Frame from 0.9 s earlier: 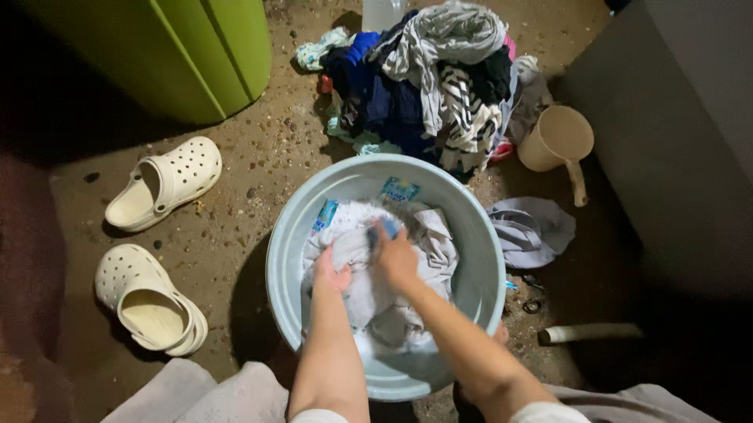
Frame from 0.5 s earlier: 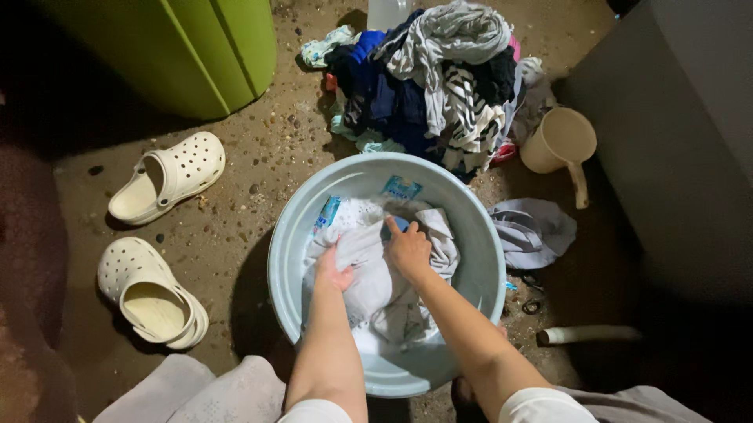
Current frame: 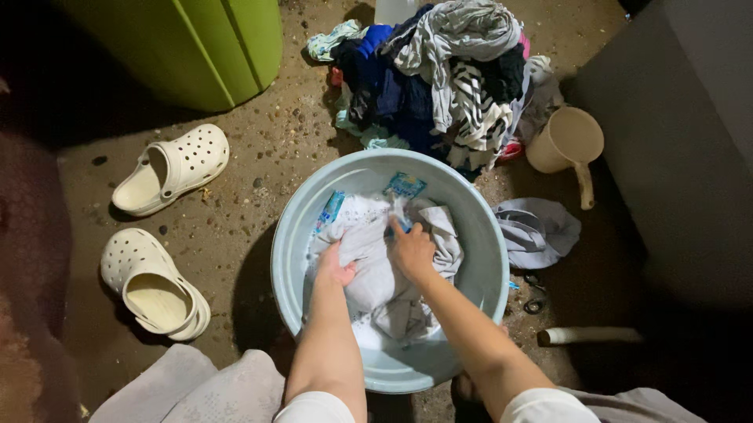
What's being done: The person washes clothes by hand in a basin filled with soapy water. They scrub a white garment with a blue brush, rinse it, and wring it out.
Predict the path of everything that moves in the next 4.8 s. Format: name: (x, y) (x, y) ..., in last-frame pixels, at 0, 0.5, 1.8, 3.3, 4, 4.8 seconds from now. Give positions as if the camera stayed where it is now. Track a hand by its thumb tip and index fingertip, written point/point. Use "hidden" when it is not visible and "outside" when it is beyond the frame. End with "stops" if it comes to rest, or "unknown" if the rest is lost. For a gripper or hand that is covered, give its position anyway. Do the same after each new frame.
blue scrub brush: (400, 224) (392, 228) (401, 220) (436, 228) (375, 225) (391, 214)
left hand: (340, 240)/(345, 236) (344, 243)/(349, 239) (344, 240)/(348, 242) (353, 269)/(360, 252) (347, 250)/(349, 248) (324, 248)/(334, 249)
right hand: (392, 241)/(388, 220) (382, 246)/(375, 226) (392, 234)/(389, 215) (444, 215)/(434, 220) (377, 244)/(365, 225) (378, 226)/(376, 211)

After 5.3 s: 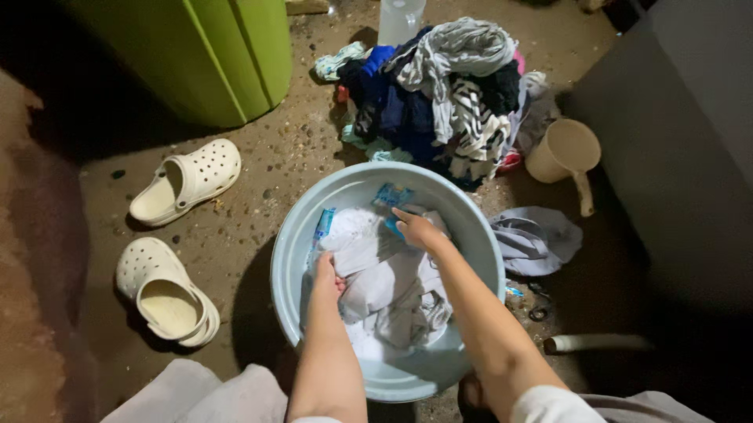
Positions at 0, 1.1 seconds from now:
blue scrub brush: (397, 227) (399, 343)
left hand: (332, 249)/(340, 257) (347, 240)/(343, 246)
right hand: (401, 222)/(396, 207) (414, 257)/(416, 248)

